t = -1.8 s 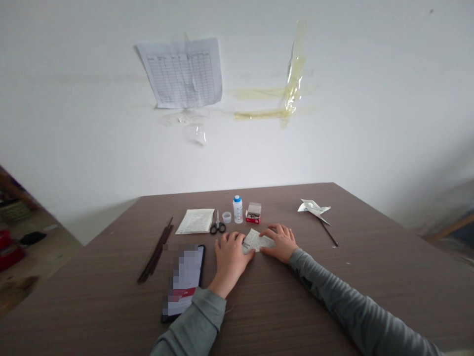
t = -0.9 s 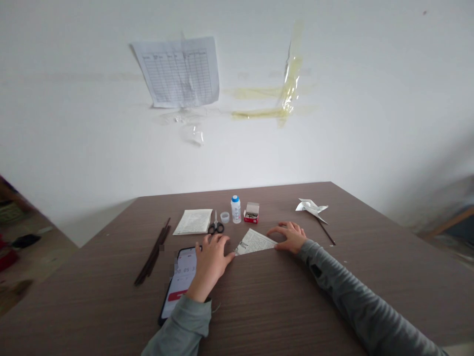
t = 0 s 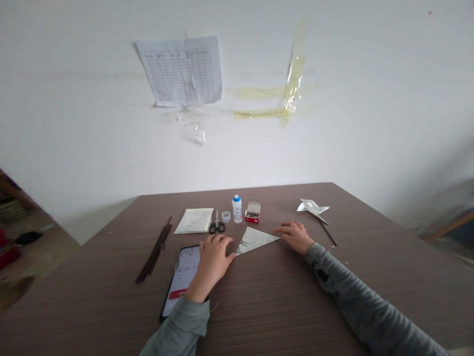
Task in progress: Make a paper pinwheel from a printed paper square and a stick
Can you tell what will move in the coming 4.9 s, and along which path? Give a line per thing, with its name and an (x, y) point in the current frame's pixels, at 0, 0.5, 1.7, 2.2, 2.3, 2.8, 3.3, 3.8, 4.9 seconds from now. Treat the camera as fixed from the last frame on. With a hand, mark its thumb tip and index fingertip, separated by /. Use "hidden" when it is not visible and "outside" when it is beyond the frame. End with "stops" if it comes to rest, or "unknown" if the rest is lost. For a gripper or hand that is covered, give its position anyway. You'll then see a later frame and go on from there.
printed paper square: (256, 240) (255, 239) (254, 239) (254, 238) (254, 238) (254, 239) (254, 241) (257, 250) (257, 251)
left hand: (228, 253)/(233, 242) (234, 251)/(237, 243) (231, 250)/(238, 246) (231, 250)/(237, 245) (231, 250)/(237, 245) (231, 251)/(237, 246) (232, 243)/(237, 249) (236, 255)/(239, 251) (250, 256)/(256, 244)
right hand: (283, 237)/(271, 232) (273, 240)/(266, 234) (272, 240)/(266, 237) (273, 241)/(265, 238) (273, 240)/(266, 239) (274, 242)/(269, 240) (272, 234)/(273, 246) (272, 246)/(269, 247) (261, 253)/(246, 244)

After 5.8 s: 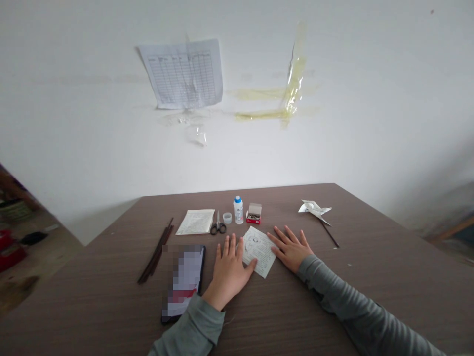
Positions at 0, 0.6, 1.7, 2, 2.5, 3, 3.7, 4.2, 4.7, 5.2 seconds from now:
left hand: (251, 259)/(245, 240) (254, 259)/(258, 245) (234, 251)/(241, 237) (238, 254)/(248, 244) (250, 272)/(256, 252) (252, 272)/(255, 253) (246, 251)/(250, 256) (241, 250)/(249, 240) (243, 252)/(249, 251) (241, 249)/(248, 250)
right hand: (274, 248)/(264, 235) (266, 260)/(248, 245) (277, 256)/(269, 255) (274, 259)/(263, 254) (272, 263)/(262, 254) (270, 266)/(264, 255) (265, 254)/(267, 259) (264, 248)/(265, 248) (268, 249)/(262, 248) (269, 245)/(263, 247)

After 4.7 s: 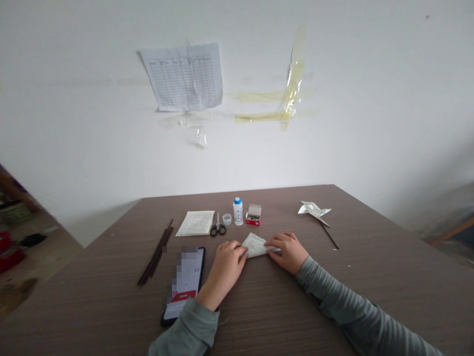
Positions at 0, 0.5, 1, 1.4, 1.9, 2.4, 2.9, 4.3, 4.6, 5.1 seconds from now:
left hand: (243, 254)/(249, 252) (241, 250)/(248, 252) (242, 251)/(247, 254) (241, 250)/(246, 251) (242, 250)/(246, 255) (243, 250)/(247, 249) (244, 251)/(257, 244) (253, 253)/(257, 242) stops
right hand: (267, 251)/(261, 250) (268, 247)/(263, 248) (270, 246)/(262, 248) (269, 247)/(263, 249) (268, 247)/(264, 250) (268, 247)/(265, 252) (268, 247)/(264, 252) (259, 253)/(263, 247) (260, 254)/(263, 243) (273, 250)/(275, 237)

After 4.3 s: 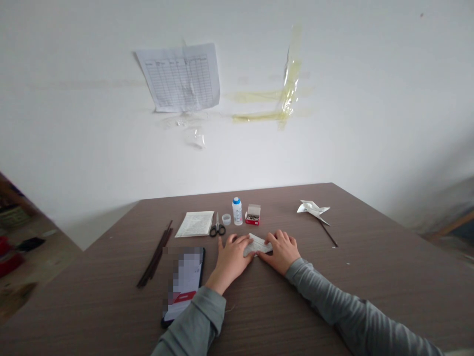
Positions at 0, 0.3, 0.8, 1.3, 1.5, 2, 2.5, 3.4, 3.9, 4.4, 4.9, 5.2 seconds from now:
left hand: (251, 253)/(256, 242) (249, 253)/(255, 242) (249, 253)/(255, 241) (249, 253)/(254, 241) (249, 253)/(254, 241) (250, 253)/(255, 242) (251, 254)/(254, 240) (234, 258)/(244, 247) (228, 260)/(238, 247) (227, 255)/(236, 243) (246, 254)/(249, 245) (249, 254)/(249, 246)
right hand: (258, 252)/(262, 247) (259, 253)/(262, 243) (272, 249)/(274, 236) (282, 249)/(281, 236) (286, 247)/(280, 236) (269, 247)/(262, 243) (259, 253)/(254, 242) (260, 253)/(254, 241) (261, 252)/(255, 240) (261, 253)/(255, 240) (259, 254)/(254, 241) (256, 254)/(255, 240)

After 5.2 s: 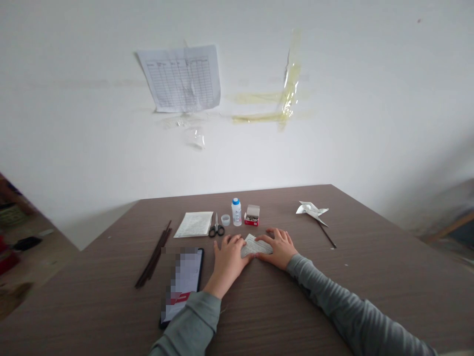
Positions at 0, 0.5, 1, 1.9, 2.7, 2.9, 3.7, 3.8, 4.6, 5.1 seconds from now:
left hand: (248, 255)/(248, 246) (239, 258)/(244, 246) (227, 260)/(236, 248) (244, 254)/(250, 249) (244, 257)/(248, 249) (239, 257)/(244, 248) (224, 259)/(232, 249) (225, 259)/(233, 249) (230, 256)/(239, 248) (230, 256)/(238, 249)
right hand: (255, 255)/(254, 241) (265, 255)/(261, 240) (282, 251)/(273, 237) (263, 255)/(256, 251) (263, 256)/(259, 246) (268, 254)/(262, 244) (282, 251)/(274, 243) (281, 251)/(273, 243) (270, 247)/(264, 240) (271, 246)/(264, 241)

